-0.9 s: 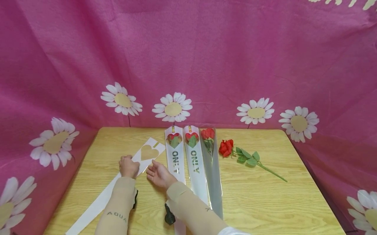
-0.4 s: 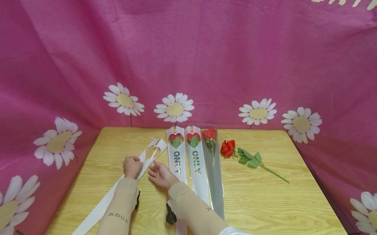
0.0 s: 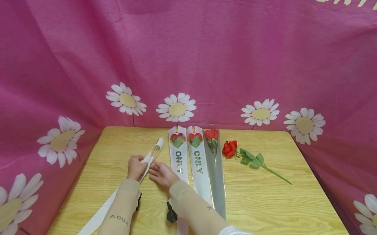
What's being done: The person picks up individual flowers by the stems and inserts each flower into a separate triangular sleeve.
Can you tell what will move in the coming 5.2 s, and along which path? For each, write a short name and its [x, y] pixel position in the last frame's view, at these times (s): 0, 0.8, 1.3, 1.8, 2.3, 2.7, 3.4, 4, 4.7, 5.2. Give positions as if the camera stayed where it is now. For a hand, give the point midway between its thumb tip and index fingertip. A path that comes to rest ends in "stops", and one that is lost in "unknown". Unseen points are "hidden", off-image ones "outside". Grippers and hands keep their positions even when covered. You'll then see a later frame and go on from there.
white flower sleeve with heart window: [119, 191] [141, 183] [147, 179] [154, 175] [160, 171] [163, 173] [168, 179] [170, 183] [162, 182] [161, 181]
left hand: [149, 160] [151, 157] [157, 152] [163, 147] [170, 146] [173, 149] [183, 154] [186, 157] [202, 155] [199, 155]
right hand: [157, 160] [156, 166] [163, 164] [172, 163] [185, 154] [199, 146] [208, 153] [209, 157] [203, 159] [201, 160]

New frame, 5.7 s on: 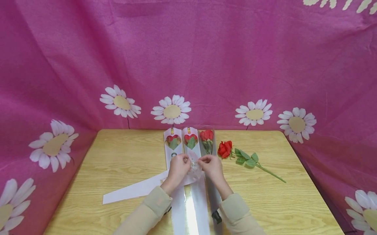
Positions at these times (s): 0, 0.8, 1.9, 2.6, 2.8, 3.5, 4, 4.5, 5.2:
red rose with leafy stem: [242, 156] [242, 156] [242, 156] [233, 153] [233, 153] [232, 154] [234, 151] [241, 155] [243, 154]
right hand: [200, 159] [204, 160] [233, 144] [235, 154] [235, 156] [234, 155] [233, 148] [240, 148] unknown

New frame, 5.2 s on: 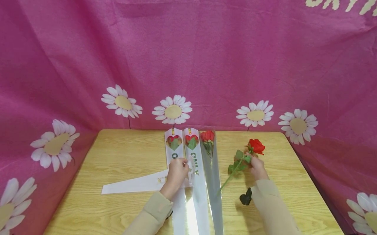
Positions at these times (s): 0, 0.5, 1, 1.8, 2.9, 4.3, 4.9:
white flower sleeve with heart window: [154, 181] [155, 182] [156, 181] [157, 182] [158, 181] [164, 181] [164, 181]
red rose with leafy stem: [244, 155] [247, 155] [253, 152] [244, 143] [222, 147] [212, 155] [210, 157]
left hand: [190, 161] [191, 161] [193, 161] [195, 162] [199, 160] [201, 154] [201, 153]

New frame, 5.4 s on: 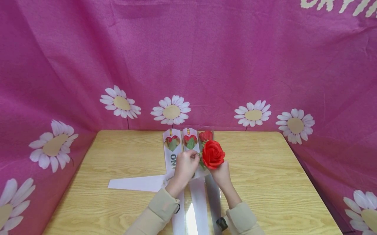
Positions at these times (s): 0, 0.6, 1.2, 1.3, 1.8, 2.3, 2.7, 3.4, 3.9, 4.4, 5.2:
white flower sleeve with heart window: [162, 181] [161, 181] [163, 178] [164, 178] [164, 180] [178, 174] [177, 170] [177, 170] [177, 169] [177, 169] [171, 170]
red rose with leafy stem: [206, 159] [205, 161] [205, 161] [205, 159] [202, 152] [199, 147] [194, 145] [195, 146] [192, 146] [192, 143] [188, 147]
left hand: [201, 153] [200, 152] [200, 151] [200, 150] [197, 144] [192, 136] [186, 137] [189, 136] [187, 135] [189, 134] [190, 133]
right hand: [208, 157] [207, 160] [210, 160] [211, 159] [215, 145] [212, 137] [209, 138] [208, 138] [205, 136] [198, 141] [194, 147]

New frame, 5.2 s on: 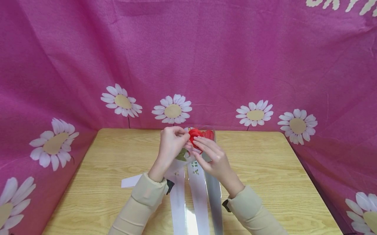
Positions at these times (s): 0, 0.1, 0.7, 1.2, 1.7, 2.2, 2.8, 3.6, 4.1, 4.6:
white flower sleeve with heart window: [172, 170] [171, 170] [157, 167] [156, 167] [159, 165] [162, 164] [172, 165] [157, 172] [150, 173] [150, 177]
red rose with leafy stem: [190, 147] [189, 148] [187, 153] [186, 154] [188, 154] [191, 157] [187, 156] [174, 147] [158, 145] [152, 144]
left hand: [192, 133] [192, 134] [193, 135] [193, 135] [195, 136] [198, 138] [188, 140] [168, 145] [155, 148] [148, 150]
right hand: [195, 147] [196, 147] [194, 149] [200, 146] [200, 153] [189, 162] [193, 160] [184, 152] [167, 153] [164, 161]

